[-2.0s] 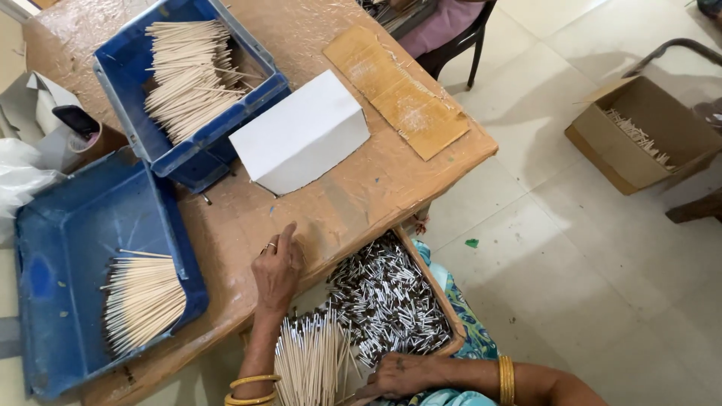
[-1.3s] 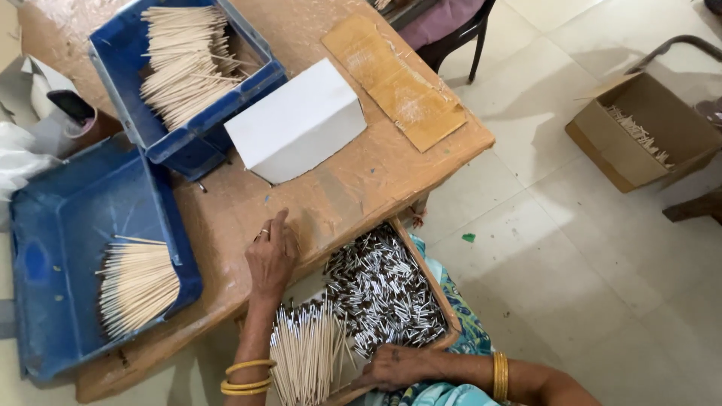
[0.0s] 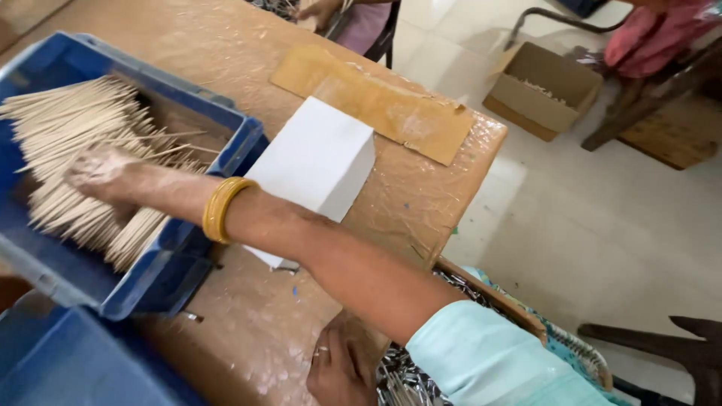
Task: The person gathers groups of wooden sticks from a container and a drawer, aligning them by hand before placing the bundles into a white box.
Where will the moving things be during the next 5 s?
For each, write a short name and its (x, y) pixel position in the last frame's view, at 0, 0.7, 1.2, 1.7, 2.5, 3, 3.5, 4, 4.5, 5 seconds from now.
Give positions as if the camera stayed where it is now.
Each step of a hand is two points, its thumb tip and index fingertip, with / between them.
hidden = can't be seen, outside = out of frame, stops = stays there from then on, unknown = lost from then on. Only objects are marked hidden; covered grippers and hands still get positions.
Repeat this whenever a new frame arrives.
bundle of plain wooden sticks: (96, 169) (71, 182) (64, 179) (16, 179) (269, 309) (282, 334) (286, 320) (285, 328) outside outside
left hand: (349, 339)/(336, 316) (351, 333)/(338, 306) (348, 326)/(333, 300) (307, 333)/(281, 321) (318, 318)/(250, 315) (331, 311)/(244, 331) (322, 305)/(275, 299) (319, 298)/(278, 293) outside/(496, 400) outside/(517, 405)
right hand: (120, 223)/(57, 178) (65, 189)/(12, 184) (77, 169)/(41, 165) (15, 183)/outside (256, 356)/(231, 320) (270, 379)/(241, 336) (250, 397)/(226, 364) (264, 367)/(276, 345) outside outside

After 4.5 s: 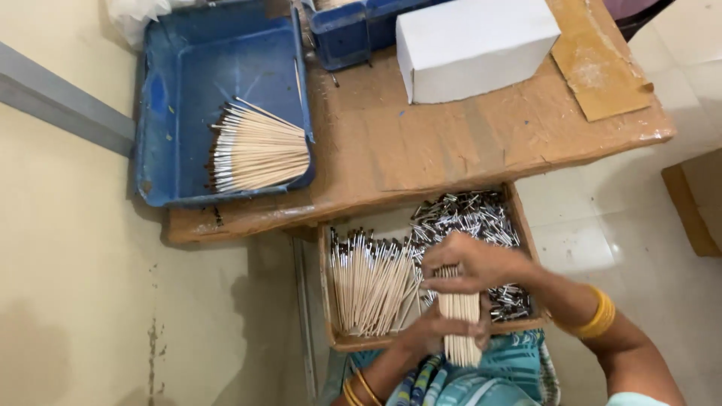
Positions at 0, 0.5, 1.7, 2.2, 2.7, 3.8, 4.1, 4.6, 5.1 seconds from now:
bundle of plain wooden sticks: (459, 316) (469, 347) (469, 364) (490, 356) (375, 284) (396, 293) (403, 298) (405, 294) (404, 285)
left hand: (478, 331)/(485, 311) (481, 369)/(490, 343) (453, 404)/(464, 397) unknown
right hand: (426, 288)/(431, 286) (450, 322)/(458, 320) (460, 337)/(459, 336) (459, 320)/(465, 324) outside outside outside/(492, 395) (487, 352)/(473, 339) (463, 338)/(454, 322)

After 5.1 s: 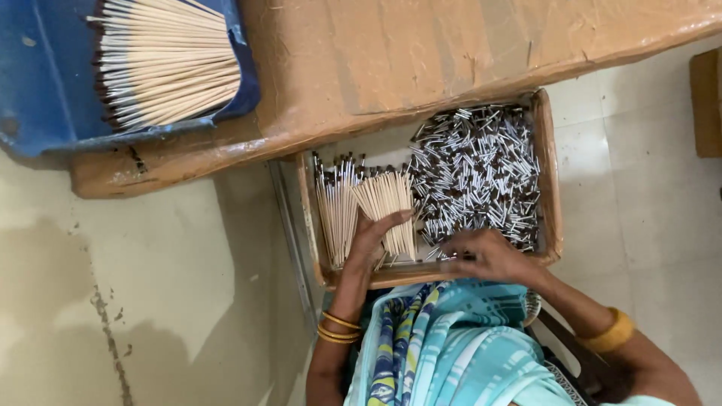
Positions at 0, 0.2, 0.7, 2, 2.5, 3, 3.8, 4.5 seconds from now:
bundle of plain wooden sticks: (388, 211) (397, 216) (403, 218) (402, 217) (407, 221) (406, 219) (405, 222) (407, 225)
small bunch of plain wooden sticks: hidden hidden (444, 183) hidden (458, 199) (461, 254) (460, 254) (461, 209)
left hand: (403, 217)/(402, 204) (415, 223)/(410, 203) (424, 225)/(415, 204) (418, 224)/(412, 205) (428, 227)/(421, 206) (422, 226)/(419, 211) stops
right hand: (446, 268)/(439, 251) (429, 213)/(424, 201) (446, 189)/(443, 193) (437, 240)/(423, 234) (444, 204)/(441, 207) (445, 257)/(425, 238) (441, 247)/(429, 238) (450, 219)/(444, 213)

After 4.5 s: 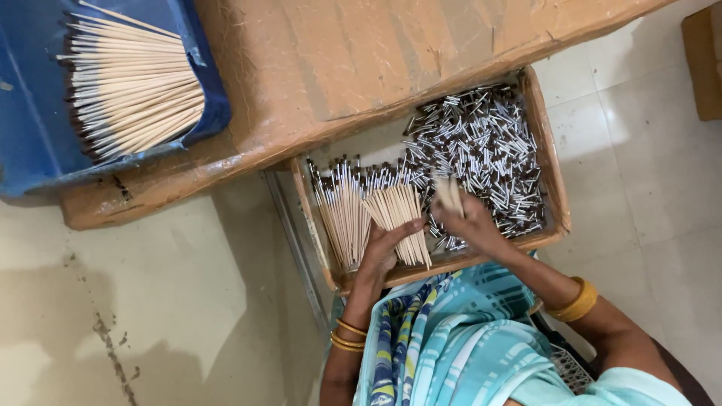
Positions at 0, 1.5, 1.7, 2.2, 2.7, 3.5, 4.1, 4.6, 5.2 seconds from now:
small bunch of plain wooden sticks: (450, 200) (452, 207) (451, 204) (450, 204) (449, 201) (441, 206) (469, 195) (446, 255) (450, 193)
left hand: (413, 224)/(410, 208) (428, 228)/(419, 208) (428, 229)/(420, 208) (425, 229)/(417, 208) (419, 229)/(416, 213) (422, 222)/(415, 202) (416, 231)/(410, 216) (412, 229)/(407, 206) (426, 227)/(411, 197)
right hand: (440, 211)/(434, 206) (424, 215)/(426, 216) (425, 215)/(426, 219) (424, 216)/(424, 222) (427, 214)/(427, 222) (430, 204)/(422, 197) (450, 208)/(445, 202) (438, 252)/(418, 241) (435, 208)/(435, 200)

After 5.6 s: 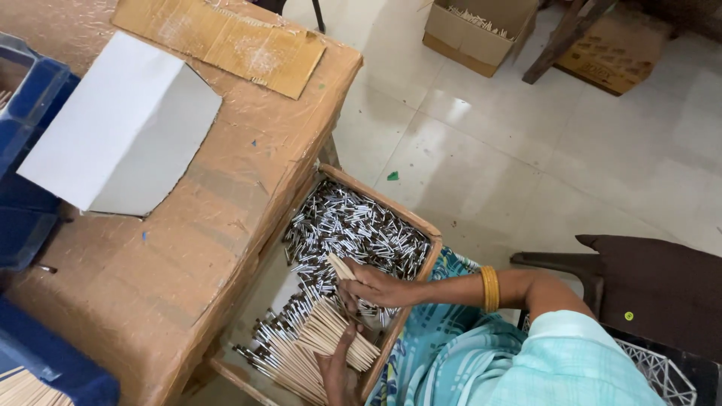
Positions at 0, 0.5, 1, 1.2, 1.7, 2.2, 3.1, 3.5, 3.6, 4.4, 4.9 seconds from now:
small bunch of plain wooden sticks: (343, 271) (349, 280) (352, 302) (373, 328) (348, 294) (346, 294) (369, 322) (368, 321) (369, 322) (368, 319) (348, 291)
left hand: (351, 329)/(333, 317) (343, 329)/(329, 314) (336, 332)/(325, 318) (338, 328)/(328, 314) (346, 324)/(330, 313) (339, 326)/(326, 312) stops
right hand: (343, 284)/(338, 281) (350, 294)/(345, 282) (353, 321)/(339, 314) (375, 330)/(348, 339) (341, 318)/(341, 317) (336, 310)/(337, 310) (363, 326)/(342, 338) (363, 326)/(341, 335) (365, 326)/(342, 337) (366, 324)/(344, 333) (339, 314)/(336, 297)

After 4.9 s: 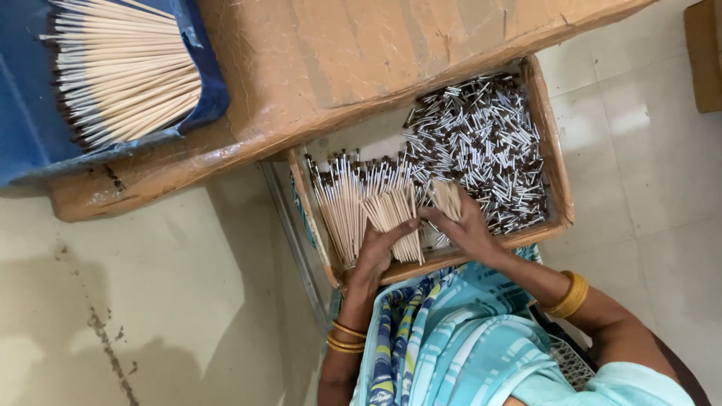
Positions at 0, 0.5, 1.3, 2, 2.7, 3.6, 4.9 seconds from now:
small bunch of plain wooden sticks: (448, 204) (443, 201) (442, 247) (445, 207) (436, 212) (455, 203) (435, 243)
right hand: (424, 216)/(431, 199) (425, 211)/(422, 209) (442, 249)/(416, 235) (431, 214)/(428, 206) (416, 222)/(419, 214) (437, 206)/(434, 206) (432, 246)/(413, 235)

